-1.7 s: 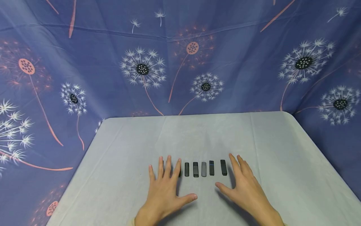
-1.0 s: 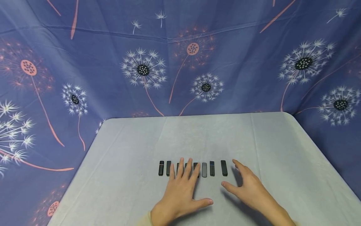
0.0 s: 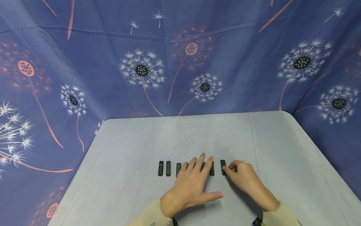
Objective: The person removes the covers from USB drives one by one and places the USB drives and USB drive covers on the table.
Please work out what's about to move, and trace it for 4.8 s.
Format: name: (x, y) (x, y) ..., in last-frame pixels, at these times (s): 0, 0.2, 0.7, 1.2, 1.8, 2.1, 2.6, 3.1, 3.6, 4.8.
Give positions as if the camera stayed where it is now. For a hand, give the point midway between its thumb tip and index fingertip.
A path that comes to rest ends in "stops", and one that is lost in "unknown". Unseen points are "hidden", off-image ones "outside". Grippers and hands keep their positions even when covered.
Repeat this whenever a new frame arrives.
black USB drive: (223, 169) (223, 168) (221, 166) (228, 161) (221, 164) (216, 164) (213, 166) (208, 170) (207, 169) hidden
small black USB cap: (223, 161) (223, 161) (218, 161) (223, 156) (217, 159) (212, 159) (209, 160) hidden hidden hidden
left hand: (222, 176) (222, 176) (222, 174) (218, 174) (209, 162) (208, 156) (212, 161) (212, 165) stops
right hand: (230, 171) (228, 172) (227, 172) (233, 162) (225, 169) (220, 169) (216, 171) (209, 174) (206, 174) (205, 177)

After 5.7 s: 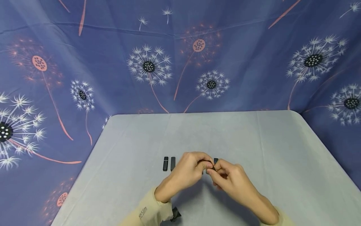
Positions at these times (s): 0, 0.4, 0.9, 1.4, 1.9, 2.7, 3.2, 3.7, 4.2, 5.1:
black USB drive: hidden (214, 168) (213, 170) (213, 169) (214, 169) (209, 169) (209, 169) (208, 170) (210, 174) (204, 173)
left hand: (218, 166) (217, 167) (217, 167) (217, 166) (218, 169) (214, 166) (213, 164) (213, 166) (213, 174) (206, 170)
right hand: (215, 177) (216, 178) (215, 179) (215, 179) (215, 179) (210, 180) (211, 180) (211, 183) (211, 187) (207, 184)

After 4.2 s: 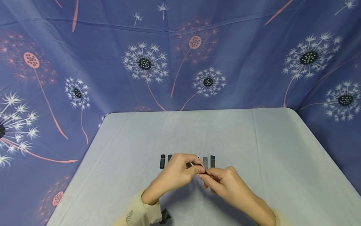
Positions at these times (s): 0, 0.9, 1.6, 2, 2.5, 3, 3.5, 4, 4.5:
black USB drive: (206, 172) (200, 171) (207, 172) (204, 173) (202, 172) (210, 169) (218, 163) (220, 157) (220, 155)
small black USB cap: (197, 165) hidden hidden (196, 167) (183, 155) (171, 143) (176, 153) stops
left hand: (209, 172) (202, 167) (211, 170) (209, 173) (204, 170) (174, 146) (183, 153) (185, 151) (187, 156)
right hand: (207, 184) (203, 182) (207, 184) (205, 184) (205, 183) (216, 185) (221, 171) (222, 164) (222, 160)

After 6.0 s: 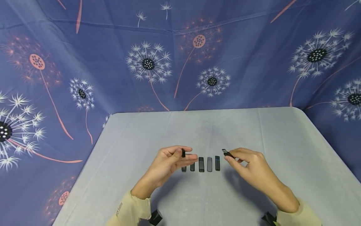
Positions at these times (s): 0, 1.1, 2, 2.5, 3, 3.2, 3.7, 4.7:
black USB drive: (228, 154) (229, 150) (235, 143) (238, 141) (234, 140) (234, 140) (236, 141) (237, 141)
small black USB cap: (183, 153) (184, 154) (192, 151) (196, 150) hidden hidden hidden hidden
left hand: (191, 150) (191, 152) (198, 150) (201, 149) (211, 145) (215, 144) (217, 144) (231, 139)
right hand: (229, 158) (232, 155) (238, 143) (241, 141) (238, 141) (238, 141) (241, 142) (241, 141)

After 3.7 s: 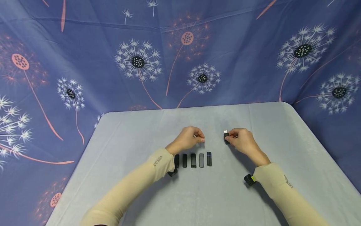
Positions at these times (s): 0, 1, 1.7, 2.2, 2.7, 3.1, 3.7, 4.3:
left hand: (208, 141) (222, 135) (227, 134) (228, 132) (228, 132) (225, 128) (210, 131) (187, 136)
right hand: (231, 137) (232, 137) (233, 138) (233, 139) (233, 138) (233, 137) (231, 136) (221, 151)

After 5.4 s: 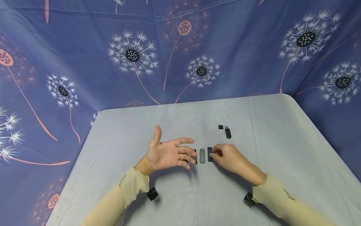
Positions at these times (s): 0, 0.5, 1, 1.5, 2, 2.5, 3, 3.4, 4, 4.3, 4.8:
black USB drive with blue band: (210, 156) (210, 156) (209, 156) (208, 156) (209, 156) (209, 154) (212, 152) (209, 146) (206, 152) (203, 154) (203, 157)
dark USB cap: (210, 149) (209, 149) (208, 149) (208, 149) (208, 149) (207, 149) (208, 148) (204, 143) (198, 148) (194, 150) (192, 154)
left hand: (178, 133) (178, 129) (179, 132) (194, 138) (205, 141) (209, 144) (213, 146) (208, 142) (203, 152) (194, 155) (193, 160)
right hand: (216, 157) (214, 155) (213, 156) (213, 156) (213, 157) (215, 158) (214, 152) (209, 149) (205, 156) (202, 159) (201, 164)

